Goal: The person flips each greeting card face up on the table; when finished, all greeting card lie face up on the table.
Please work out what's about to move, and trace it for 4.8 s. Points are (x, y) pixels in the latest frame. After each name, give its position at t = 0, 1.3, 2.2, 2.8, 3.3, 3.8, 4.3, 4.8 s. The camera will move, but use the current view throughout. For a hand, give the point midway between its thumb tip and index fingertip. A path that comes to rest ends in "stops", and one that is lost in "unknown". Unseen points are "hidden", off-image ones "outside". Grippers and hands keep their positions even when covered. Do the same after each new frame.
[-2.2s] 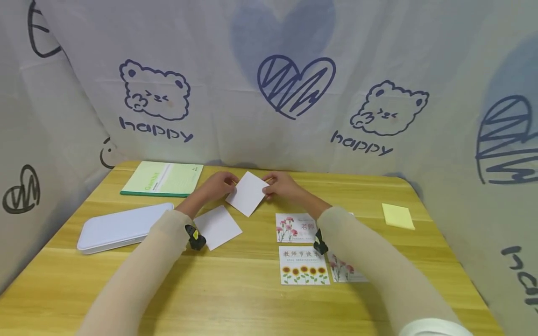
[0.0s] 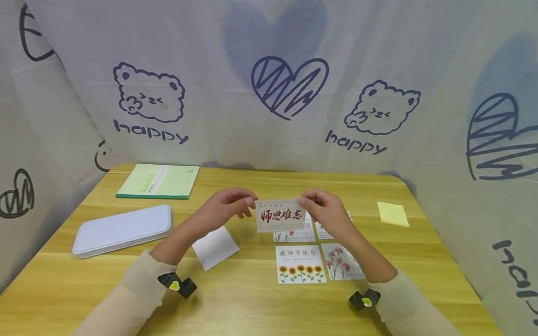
white greeting card with four red calligraphy characters: (281, 216) (245, 219) (246, 227) stops
white greeting card with five red calligraphy characters: (215, 247) (215, 247) (215, 247) (215, 247) (193, 259) (191, 265) (191, 268) (214, 252)
left hand: (254, 199) (230, 205) (230, 212) (220, 213) (210, 227) (211, 228) (210, 222) (226, 212)
right hand: (296, 201) (260, 204) (260, 213) (253, 212) (230, 245) (229, 253) (230, 254) (250, 236)

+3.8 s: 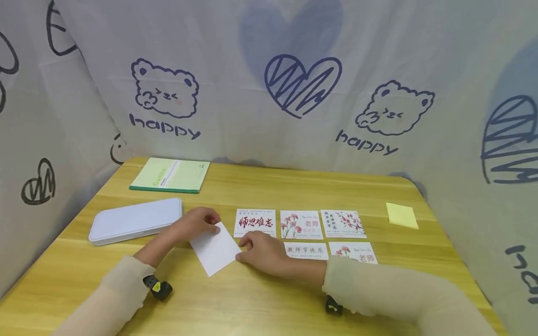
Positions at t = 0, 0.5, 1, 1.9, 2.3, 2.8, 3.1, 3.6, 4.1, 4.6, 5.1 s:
white greeting card with five red calligraphy characters: (215, 248) (214, 247) (237, 237) (267, 231) (279, 222) (291, 199) (287, 196) (285, 230) (259, 251) (256, 260) (254, 259)
left hand: (221, 223) (219, 216) (236, 208) (264, 210) (271, 218) (265, 202) (263, 200) (267, 212) (243, 230) (242, 239) (241, 240)
right hand: (238, 247) (238, 248) (259, 232) (287, 216) (301, 203) (313, 192) (310, 195) (298, 209) (275, 232) (272, 241) (270, 241)

